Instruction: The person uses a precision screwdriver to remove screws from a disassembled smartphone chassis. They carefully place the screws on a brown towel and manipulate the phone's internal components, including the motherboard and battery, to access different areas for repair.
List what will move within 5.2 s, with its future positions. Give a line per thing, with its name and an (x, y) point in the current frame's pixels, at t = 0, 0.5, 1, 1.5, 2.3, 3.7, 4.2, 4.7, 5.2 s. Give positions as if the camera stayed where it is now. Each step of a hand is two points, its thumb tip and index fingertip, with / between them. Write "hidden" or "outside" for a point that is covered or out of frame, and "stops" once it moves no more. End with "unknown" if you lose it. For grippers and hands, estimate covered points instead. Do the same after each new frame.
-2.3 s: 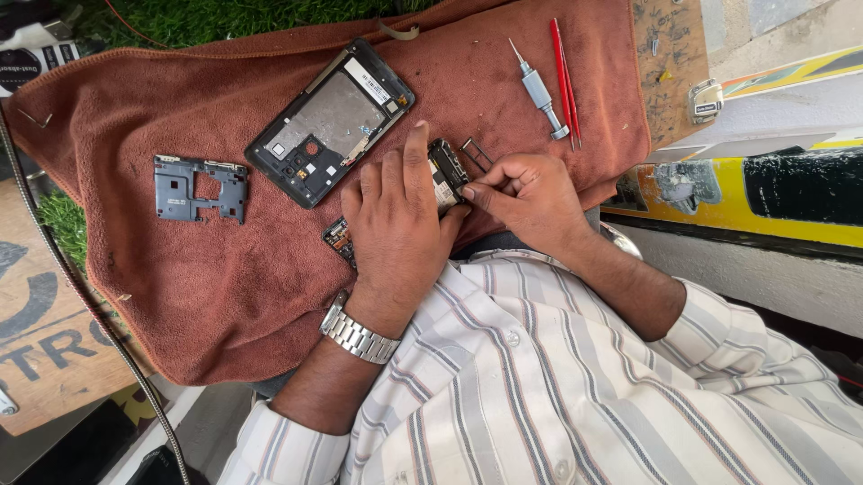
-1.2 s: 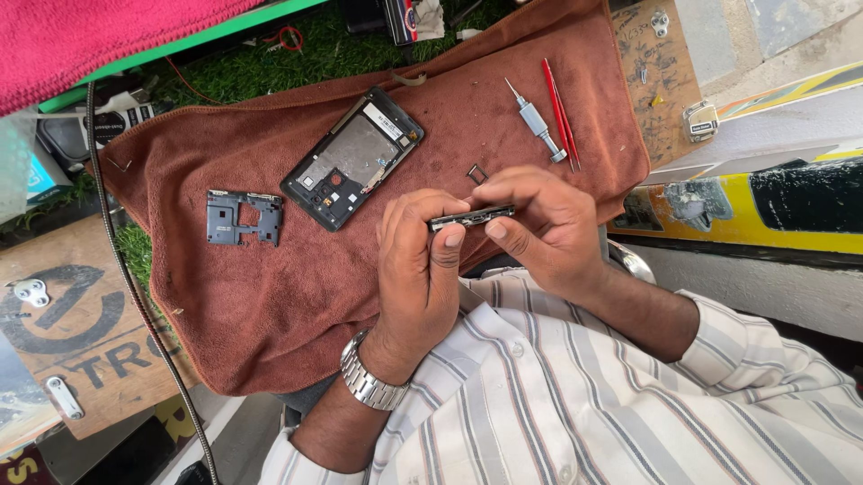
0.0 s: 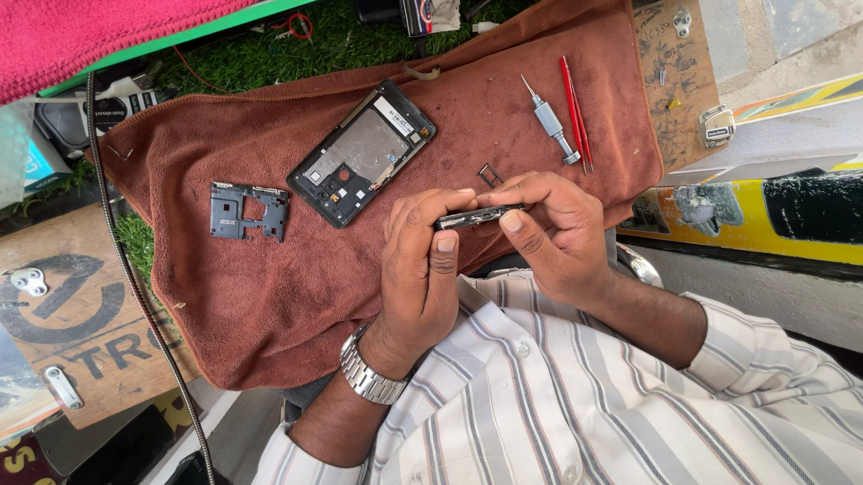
open smartphone chassis with battery and motherboard: (480, 217) (477, 214) (487, 207) (434, 230) (421, 236) (444, 232) stops
silver precision screwdriver: (549, 120) (549, 120) (549, 120) (549, 120) (566, 134) (529, 171) (519, 176) (503, 186) (477, 173)
left hand: (449, 230)/(466, 200) (449, 221)/(462, 199) (469, 217)/(472, 199) (458, 216)/(457, 205) (374, 169)/(368, 164) (451, 192)/(441, 188) (460, 210)/(451, 204) (460, 206)/(451, 198) (456, 200)/(449, 179)
right hand: (510, 218)/(496, 203) (506, 214)/(494, 198) (530, 204)/(510, 188) (491, 213)/(480, 197) (582, 144)/(595, 143) (534, 170)/(561, 138) (518, 182)/(544, 154) (493, 199)/(510, 169) (483, 182)/(492, 163)

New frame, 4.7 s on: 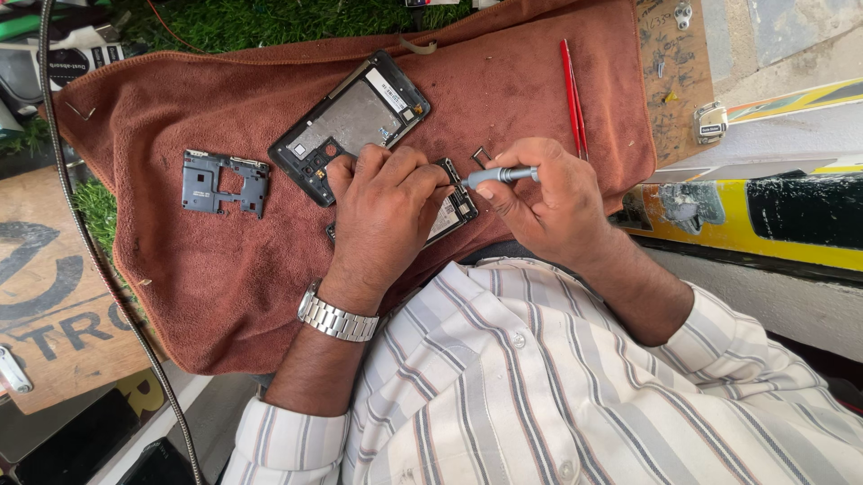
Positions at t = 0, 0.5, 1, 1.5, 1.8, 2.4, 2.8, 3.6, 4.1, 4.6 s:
open smartphone chassis with battery and motherboard: (431, 216) (431, 217) (424, 217) (423, 218) (403, 224) stops
silver precision screwdriver: (500, 175) (477, 159) (468, 161) (456, 175) (437, 182) (420, 192) (422, 189) (424, 191) (419, 196) (416, 193)
left hand: (448, 194)/(440, 185) (445, 188)/(438, 165) (447, 189)/(438, 169) (441, 190)/(428, 173) (369, 160)/(368, 153) (363, 143)/(370, 134) (355, 130)/(350, 116) (318, 108)/(308, 115) (347, 133)/(328, 123) (312, 120)/(314, 112)
right hand: (484, 188)/(503, 157) (476, 169)/(487, 150) (463, 168)/(475, 149) (457, 183)/(451, 166) (463, 183)/(442, 165) (441, 191)/(419, 149) (426, 177)/(428, 159) (434, 199)/(431, 154) (433, 196)/(423, 168) (447, 200)/(424, 154)

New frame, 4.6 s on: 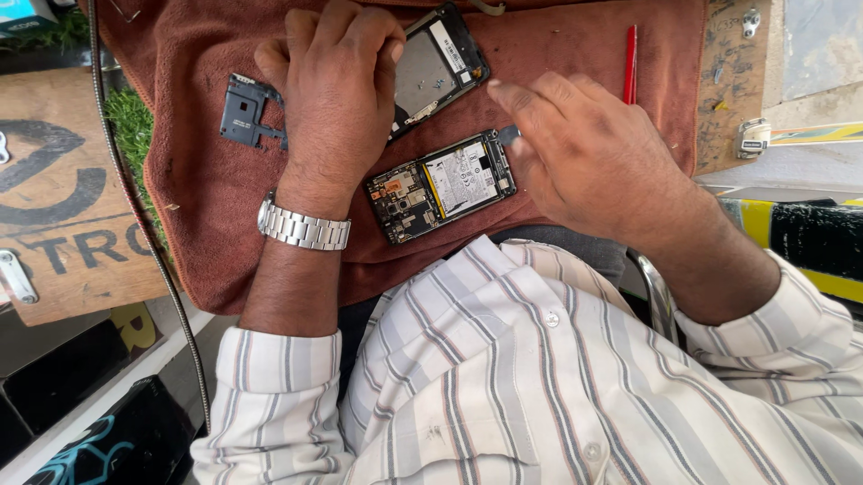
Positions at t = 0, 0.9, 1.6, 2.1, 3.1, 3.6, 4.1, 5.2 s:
open smartphone chassis with battery and motherboard: (441, 186) (441, 186) (441, 186) (497, 180) stops
silver precision screwdriver: (508, 135) (508, 135) (553, 111) (567, 117) (592, 127) (560, 140) (530, 153) (539, 155)
black plastic motherboard cover: (256, 115) (262, 113) (261, 124) (429, 154) (531, 109) (471, 166) (470, 151) (475, 146)
left hand: (389, 50)/(395, 41) (283, 159)/(237, 65) (267, 148)/(227, 104) (427, 159)/(402, 148) (433, 140)/(429, 143) (448, 163)/(440, 151) (443, 136)/(432, 138) (434, 135)/(436, 128)
right hand: (525, 154)/(513, 101) (510, 127)/(515, 108) (520, 119)/(510, 88) (514, 238)/(537, 139) (520, 155)/(559, 86) (466, 210)/(486, 130) (475, 189)/(503, 110) (483, 191)/(526, 100)

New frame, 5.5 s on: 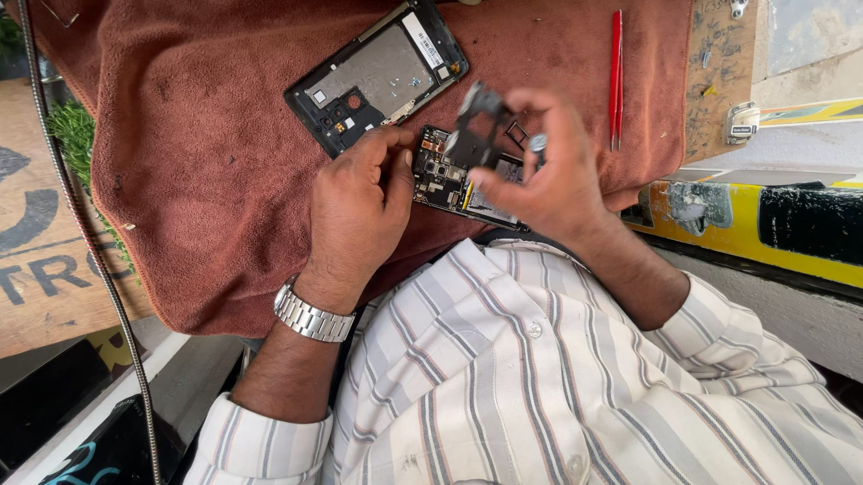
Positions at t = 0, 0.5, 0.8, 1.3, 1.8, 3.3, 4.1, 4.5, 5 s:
silver precision screwdriver: (537, 148) (533, 146) (531, 144) (528, 144) (526, 145) hidden (500, 165) (526, 149) (530, 146)
black plastic motherboard cover: (479, 128) (444, 168) (480, 116) (446, 168) (465, 132) (443, 168) (444, 166) (470, 130) (441, 167)
right hand: (476, 171)/(516, 97) (442, 216)/(454, 141) (482, 158)/(517, 89) (440, 215)/(460, 132) (464, 180)/(505, 102) (453, 220)/(455, 151) (458, 210)/(472, 123) (490, 176)/(518, 92) (453, 215)/(455, 153)

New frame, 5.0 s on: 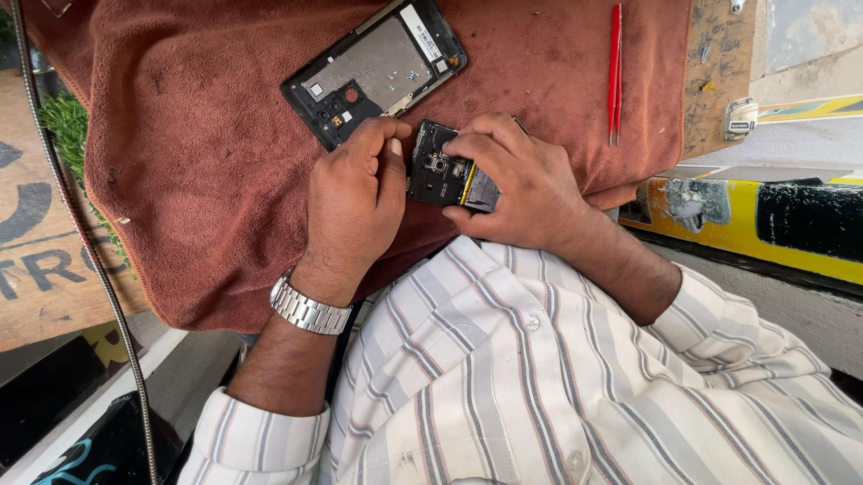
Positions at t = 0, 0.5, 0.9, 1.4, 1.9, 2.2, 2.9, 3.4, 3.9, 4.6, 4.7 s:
silver precision screwdriver: (529, 141) (534, 137) (541, 132) (550, 125) (548, 127) (547, 129) (543, 133) (543, 132) (542, 132) hidden hidden
black plastic motherboard cover: (440, 163) (478, 109) (441, 162) (505, 85) (445, 162) (443, 164) (491, 98) (444, 164) (483, 111) (443, 162) (442, 161)
left hand: (398, 141)/(407, 134) (396, 142)/(406, 135) (395, 144)/(401, 120) (415, 205)/(419, 124) (406, 200)/(408, 124) (414, 196)/(421, 144) (392, 164)/(407, 119) (420, 178)/(416, 139) (417, 155)/(417, 136) (437, 210)/(433, 99) (436, 210)/(435, 101)
right hand: (452, 211)/(453, 148) (486, 156)/(511, 85) (456, 202)/(459, 143) (520, 128)/(533, 78) (463, 207)/(472, 143) (456, 209)/(453, 153) (504, 136)/(528, 72) (452, 207)/(468, 126) (503, 145)/(533, 76) (466, 224)/(473, 128) (469, 223)/(478, 130)

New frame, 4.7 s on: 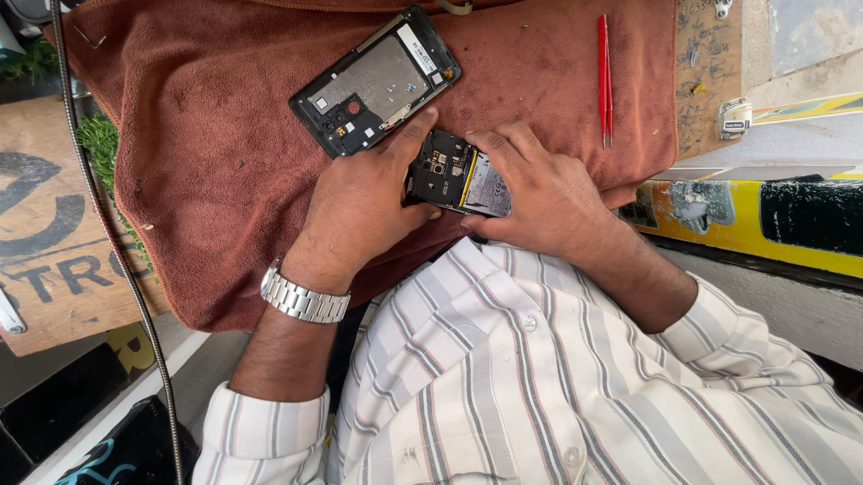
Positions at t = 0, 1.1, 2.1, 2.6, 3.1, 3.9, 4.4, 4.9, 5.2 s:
open smartphone chassis with battery and motherboard: (472, 181) (459, 181) (487, 161) (490, 166) (480, 161) (462, 158) (440, 175) stops
silver precision screwdriver: hidden (626, 124) (591, 117) (581, 127) (581, 133) (521, 132) (522, 141) (519, 136) (522, 130)
black plastic motherboard cover: (441, 168) (245, 104) stops
left hand: (435, 215)/(430, 111) (402, 99)/(391, 84) (515, 160)/(510, 149) (508, 165)/(508, 153) (511, 211)/(505, 112) (503, 201)/(478, 108) (375, 75)/(367, 63) (381, 62)/(374, 60) (467, 123)/(455, 114)
right hand: (469, 228)/(474, 137) (597, 121)/(650, 86) (566, 130)/(628, 78) (555, 149)/(616, 94) (556, 150)/(609, 101) (543, 137)/(529, 103) (536, 136)/(522, 108) (522, 149)/(514, 104) (528, 136)/(521, 117)

